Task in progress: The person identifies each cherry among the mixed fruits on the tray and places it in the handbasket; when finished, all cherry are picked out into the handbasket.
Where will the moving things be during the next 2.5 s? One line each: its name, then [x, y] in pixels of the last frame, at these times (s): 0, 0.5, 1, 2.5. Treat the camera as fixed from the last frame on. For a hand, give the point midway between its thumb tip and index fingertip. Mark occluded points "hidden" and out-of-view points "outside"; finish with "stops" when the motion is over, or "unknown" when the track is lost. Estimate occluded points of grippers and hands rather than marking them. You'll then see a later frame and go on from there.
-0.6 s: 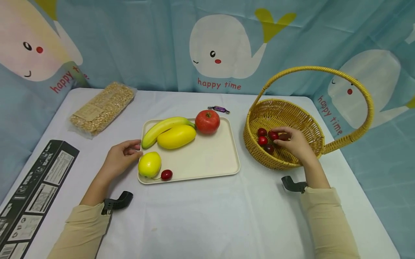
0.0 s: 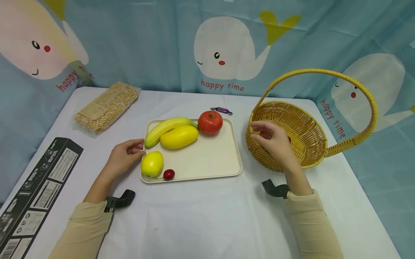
dark red cherry: [169, 174] [169, 174] [169, 175] [283, 145]
right hand: [247, 131] [186, 150] [161, 178] [279, 145]

